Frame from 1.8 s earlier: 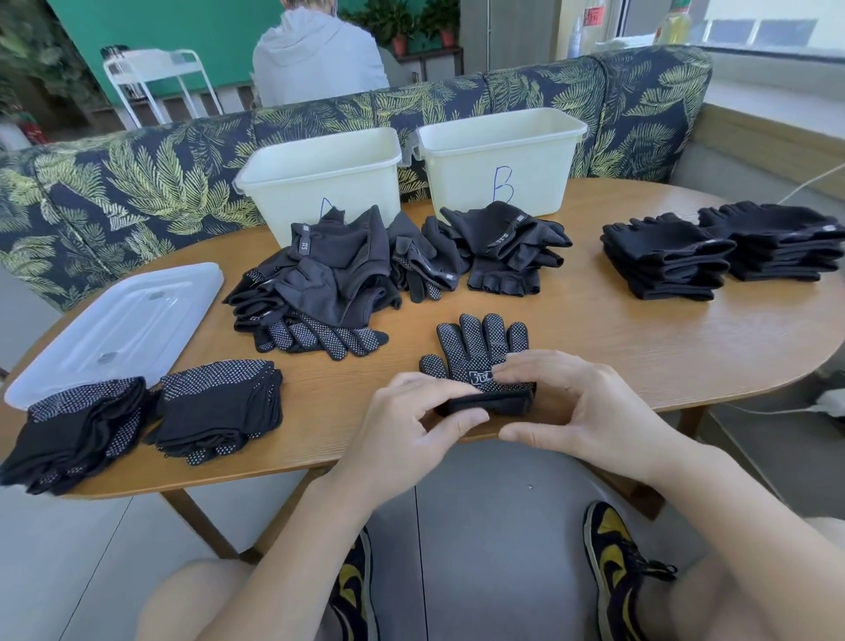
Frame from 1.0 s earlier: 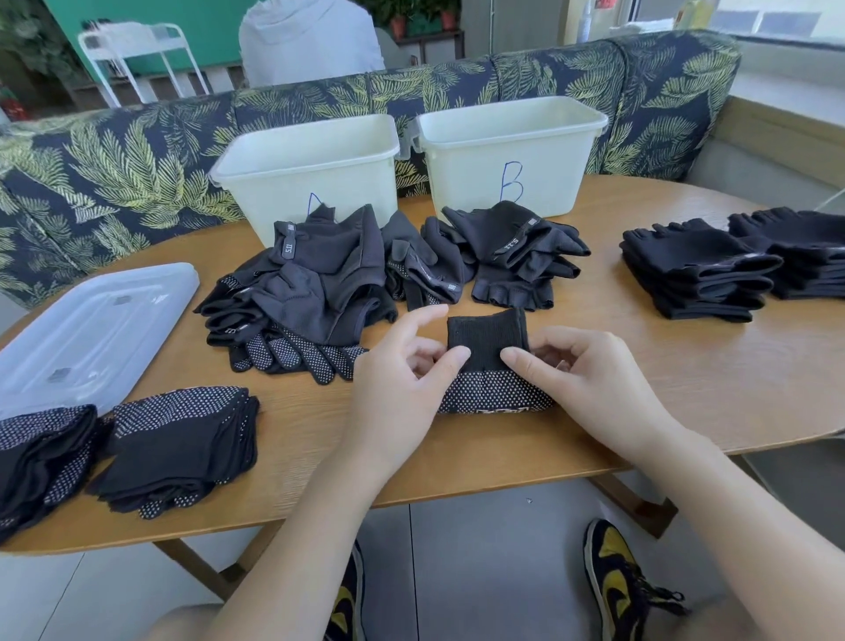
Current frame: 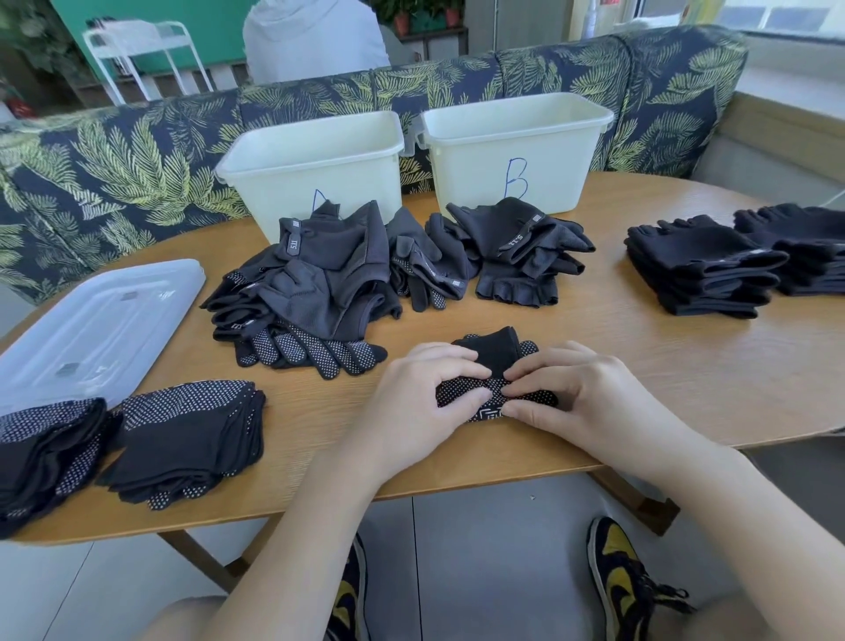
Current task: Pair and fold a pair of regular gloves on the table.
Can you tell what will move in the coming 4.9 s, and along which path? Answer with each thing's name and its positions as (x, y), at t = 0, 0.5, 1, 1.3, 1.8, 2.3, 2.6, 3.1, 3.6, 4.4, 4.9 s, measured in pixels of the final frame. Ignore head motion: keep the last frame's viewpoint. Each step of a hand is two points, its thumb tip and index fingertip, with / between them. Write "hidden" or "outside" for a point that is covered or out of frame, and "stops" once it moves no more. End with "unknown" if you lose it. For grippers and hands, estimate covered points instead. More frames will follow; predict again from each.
pair of black gloves with white dots: (494, 379) (496, 379) (530, 375) (527, 371) (508, 385) (472, 364) (424, 373) (247, 387) (80, 409) (116, 419) (120, 422)
left hand: (484, 389)/(489, 370) (479, 355)/(497, 350) (507, 365)/(511, 366) (502, 370)/(511, 357) (508, 375)/(522, 361) (438, 365)/(451, 349) (380, 395)/(387, 356) (141, 440)/(128, 393) outside outside outside
right hand: (508, 410)/(501, 398) (522, 408)/(510, 395) (569, 347)/(579, 362) (545, 359)/(560, 352) (525, 362)/(514, 345) (493, 364)/(481, 336) (434, 383)/(417, 357) (206, 396)/(198, 377) outside (18, 431)/(50, 424) (13, 461)/(65, 435)

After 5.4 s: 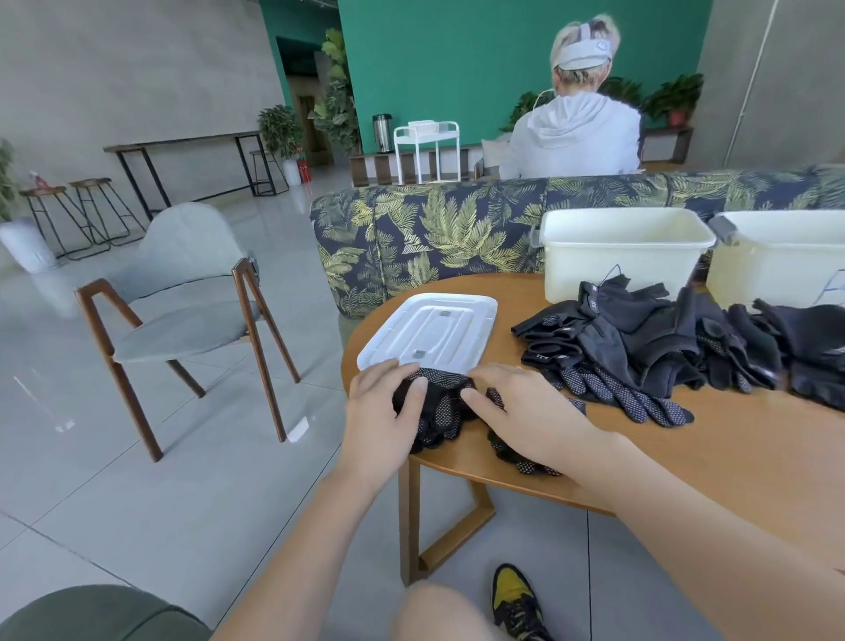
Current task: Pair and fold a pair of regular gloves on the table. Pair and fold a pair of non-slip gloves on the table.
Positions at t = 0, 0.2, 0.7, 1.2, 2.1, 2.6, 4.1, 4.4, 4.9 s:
pair of black gloves with white dots: (437, 402) (394, 404) stops
black fingerless glove: (605, 346) (605, 346) (605, 346) (605, 346) (733, 369) (835, 444) outside outside outside
black fingerless glove: (667, 342) (667, 342) (667, 342) (667, 342) (667, 342) (667, 342) (672, 327) (686, 319) (738, 350)
left hand: (418, 379)/(418, 366) (484, 362)/(487, 348) (702, 443)/(687, 408) (707, 407)/(689, 377) (783, 419)/(754, 377) (838, 504)/(834, 493) (743, 358)/(698, 337) (736, 348)/(697, 319) (827, 424)/(797, 366)
right hand: (466, 390)/(468, 372) (549, 389)/(541, 367) (758, 449)/(744, 441) (745, 435)/(735, 429) (836, 391)/(808, 393) outside/(828, 422) outside/(809, 436) outside/(813, 435) outside

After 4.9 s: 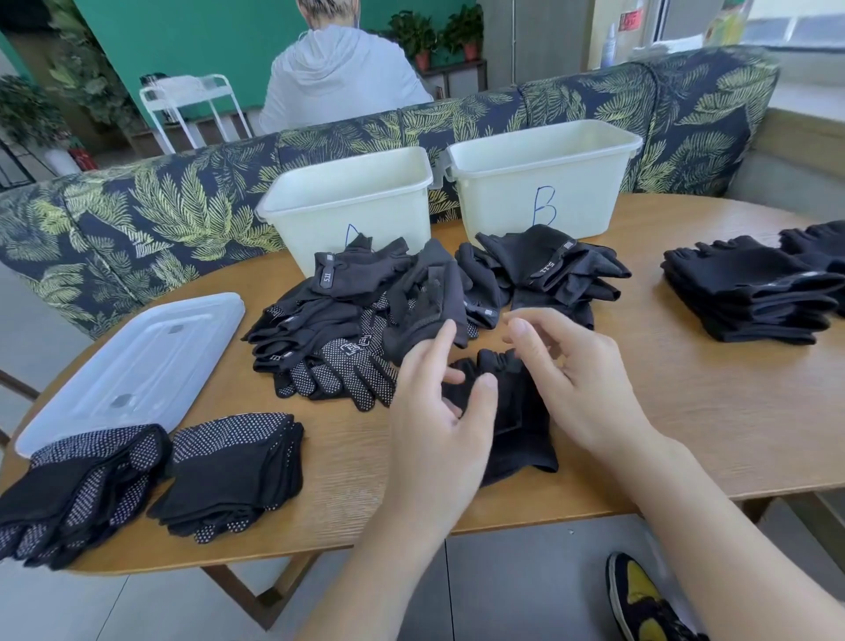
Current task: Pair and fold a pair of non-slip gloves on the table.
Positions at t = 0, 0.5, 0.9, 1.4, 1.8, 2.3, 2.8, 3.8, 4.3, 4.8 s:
black fingerless glove: (428, 305) (422, 342) (439, 368) (481, 366) (479, 365) (499, 385) (497, 401) (493, 389) (496, 389) (497, 383)
left hand: (482, 375)/(453, 318) (480, 408)/(463, 355) (497, 425)/(481, 362) (457, 390)/(448, 358) (477, 377)/(469, 332) (485, 390)/(474, 340) (491, 414)/(469, 364) (530, 442)/(528, 414) (526, 452)/(528, 422) (517, 436)/(523, 409)
right hand: (520, 324)/(503, 327) (488, 325)/(468, 314) (492, 319)/(456, 340) (514, 346)/(507, 331) (520, 378)/(519, 329) (525, 398)/(534, 350) (528, 421)/(531, 380) (508, 378)/(526, 363) (501, 350)/(501, 335) (509, 333)/(519, 321)

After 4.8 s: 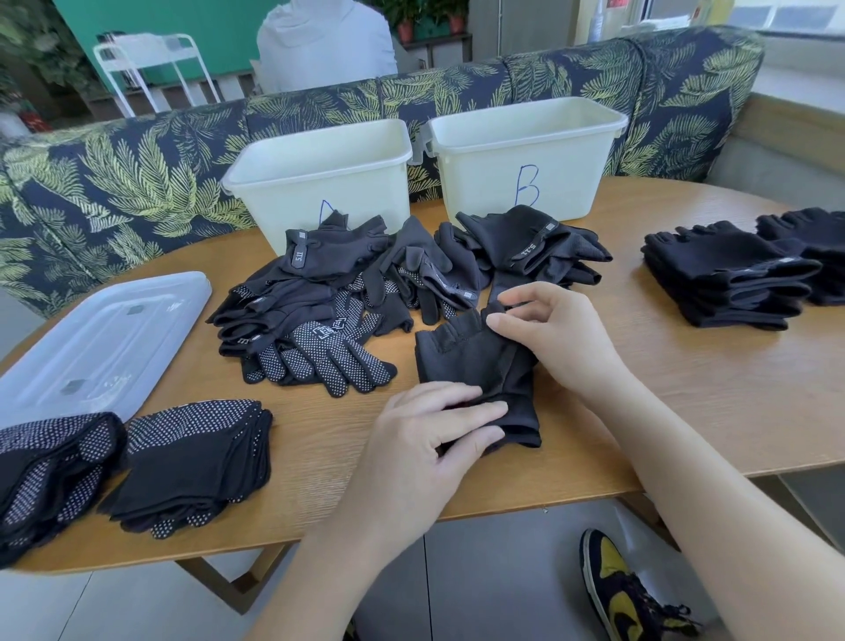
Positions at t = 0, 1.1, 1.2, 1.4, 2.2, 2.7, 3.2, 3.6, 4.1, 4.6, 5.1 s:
black fingerless glove: (512, 430) (512, 430) (512, 430) (512, 430) (512, 430) (512, 430) (547, 454) (565, 456) (582, 399) (574, 383) outside
black fingerless glove: (475, 367) (475, 374) (482, 382) (477, 384) (463, 389) (509, 398) (500, 380) (517, 384) (508, 354) (518, 352) (683, 347)
left hand: (495, 422)/(502, 394) (508, 418)/(511, 408) (464, 379)/(476, 377) (442, 366)/(448, 359) (430, 376)/(438, 356) (498, 411)/(506, 389) (523, 421)/(539, 391) (509, 387)/(525, 369) (490, 330)/(495, 312) (496, 357)/(497, 300) (634, 360)/(618, 281)
right hand: (489, 316)/(499, 303) (500, 331)/(515, 327) (511, 317)/(519, 311) (495, 344)/(494, 329) (473, 410)/(466, 357) (546, 399)/(550, 339) (533, 402)/(550, 412) (544, 383)/(547, 399) (502, 393)/(531, 327) (597, 382)/(588, 364) (716, 370)/(681, 333)

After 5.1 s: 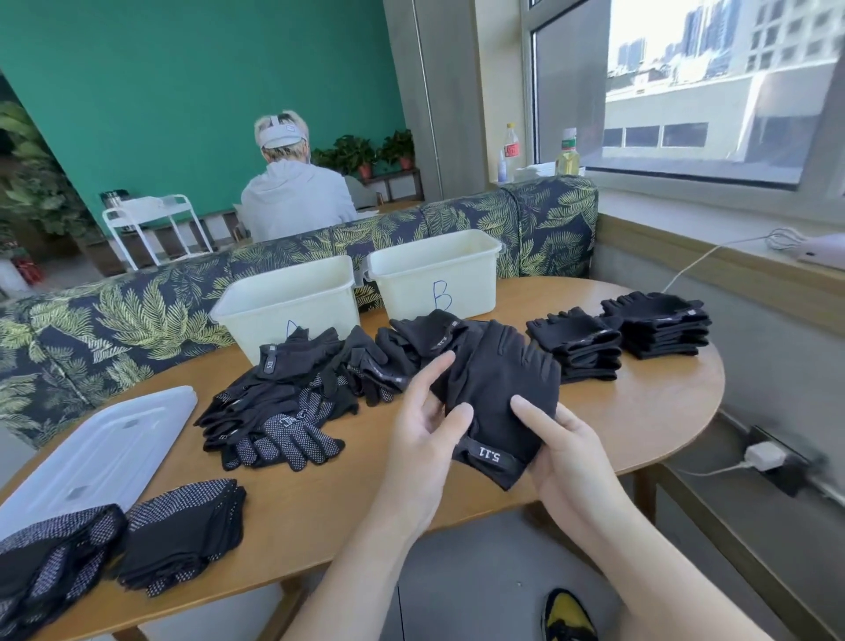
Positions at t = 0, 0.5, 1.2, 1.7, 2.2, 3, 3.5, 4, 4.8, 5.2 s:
black fingerless glove: (502, 400) (589, 387) (644, 364) (673, 362) (686, 348) (685, 296) (682, 271) (658, 309) (653, 329) (638, 306)
black fingerless glove: (498, 394) (572, 382) (620, 367) (649, 368) (662, 346) (667, 288) (671, 266) (650, 306) (647, 319) (639, 298)
left hand: (470, 405)/(456, 359) (531, 354)/(538, 361) (581, 332)/(578, 350) (594, 338)/(590, 342) (671, 336)/(683, 316) (656, 260)/(659, 254) (655, 244)/(652, 243) (632, 288)/(611, 272) (655, 316)/(645, 306) (649, 290)/(645, 281)
right hand: (516, 405)/(502, 386) (583, 367)/(588, 350) (645, 339)/(635, 329) (673, 337)/(668, 328) (678, 315)/(672, 314) (750, 251)/(764, 244) (715, 235)/(718, 244) (684, 286)/(689, 298) (667, 309)/(666, 302) (681, 285)/(678, 283)

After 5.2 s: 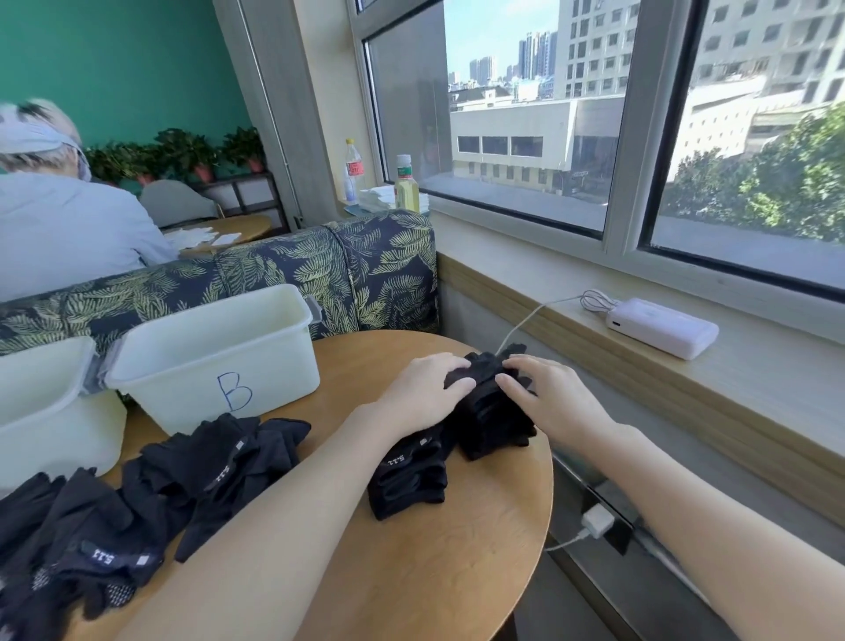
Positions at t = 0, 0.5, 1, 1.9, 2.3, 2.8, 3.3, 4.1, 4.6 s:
left hand: (471, 380)/(469, 362) (261, 548)/(278, 517) outside outside outside outside outside outside outside
right hand: (501, 376)/(501, 365) (312, 513)/(311, 478) outside outside outside outside outside outside outside

